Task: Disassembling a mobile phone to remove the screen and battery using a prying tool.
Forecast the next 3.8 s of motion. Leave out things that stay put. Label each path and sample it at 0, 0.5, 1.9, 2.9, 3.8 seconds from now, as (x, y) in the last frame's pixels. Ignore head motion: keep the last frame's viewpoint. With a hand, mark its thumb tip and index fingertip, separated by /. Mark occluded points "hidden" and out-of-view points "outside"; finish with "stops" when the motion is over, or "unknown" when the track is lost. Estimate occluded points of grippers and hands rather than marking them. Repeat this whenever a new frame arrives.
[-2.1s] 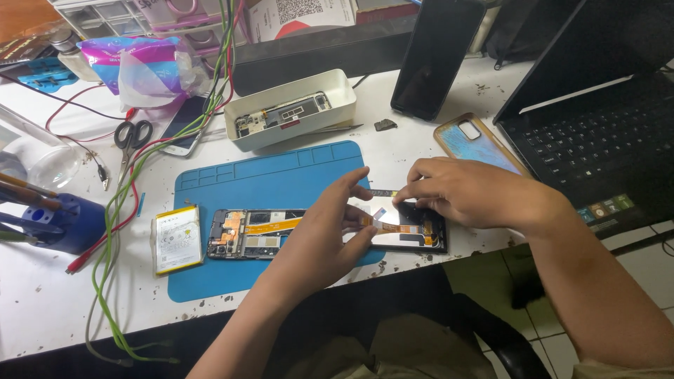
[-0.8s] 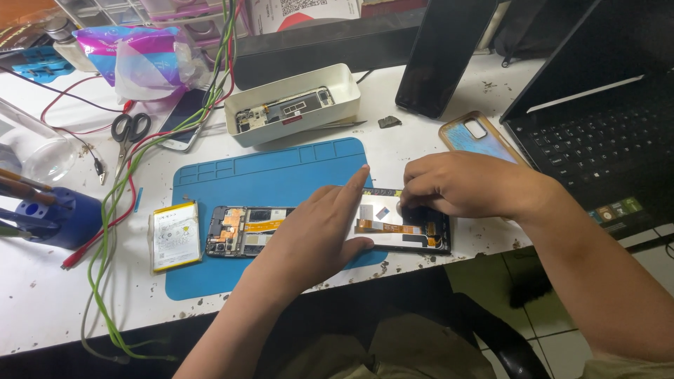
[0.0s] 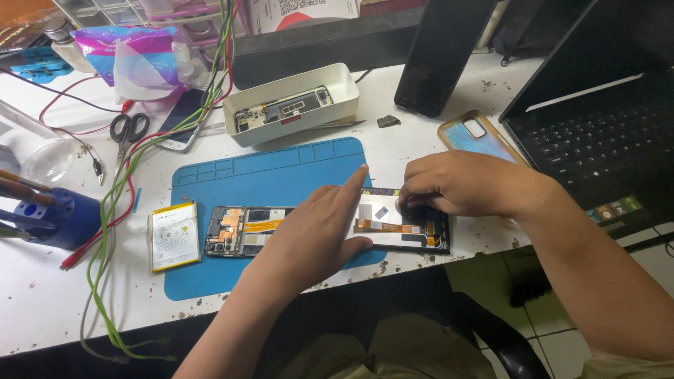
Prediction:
replacement phone screen with orange flex cable: (394, 221) (394, 221) (391, 219) (390, 219) (346, 172)
left hand: (367, 246)/(364, 170) (366, 246)/(365, 169) (357, 255)/(364, 169) (354, 251)/(376, 164) (347, 239)/(351, 130)
right hand: (424, 203)/(404, 205) (430, 202)/(402, 206) (423, 265)/(407, 182) (431, 261)/(418, 192) (385, 235)/(407, 161)

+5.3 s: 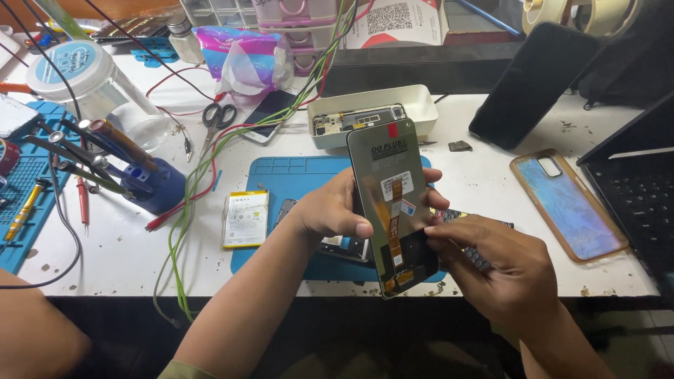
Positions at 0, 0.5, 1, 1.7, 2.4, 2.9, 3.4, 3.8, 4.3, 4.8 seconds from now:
replacement phone screen with orange flex cable: (393, 206) (395, 208) (409, 207) (418, 208) (416, 206) (424, 207) (429, 212) (417, 200) (404, 193) (436, 171)
left hand: (370, 230)/(437, 174) (371, 233)/(436, 178) (395, 243)/(436, 201) (403, 245)/(433, 206) (401, 246)/(434, 204) (395, 266)/(442, 183) (393, 266)/(443, 185) (395, 252)/(432, 203) (384, 234)/(422, 198) (401, 196)/(421, 167)
right hand: (438, 253)/(430, 232) (436, 253)/(431, 234) (430, 245)/(424, 220) (425, 252)/(423, 239) (429, 254)/(430, 246) (435, 259)/(432, 258) (433, 256)/(433, 256) (418, 247)/(434, 222) (430, 235)/(430, 200) (435, 221)/(440, 208)

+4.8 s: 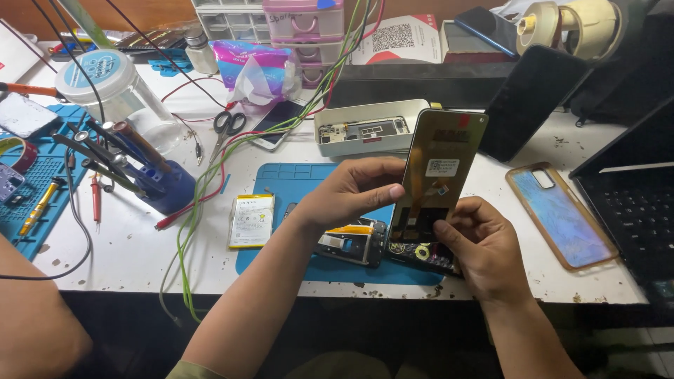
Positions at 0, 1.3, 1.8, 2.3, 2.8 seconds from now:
replacement phone screen with orange flex cable: (437, 177) (424, 182) (288, 151) (299, 120) (339, 104)
left hand: (405, 199)/(424, 172) (288, 239)/(311, 241) outside outside (305, 167)/(299, 179)
right hand: (436, 225)/(441, 213) (435, 230)/(451, 222) (332, 175)/(338, 164) (337, 165)/(344, 165) (380, 146)/(392, 150)

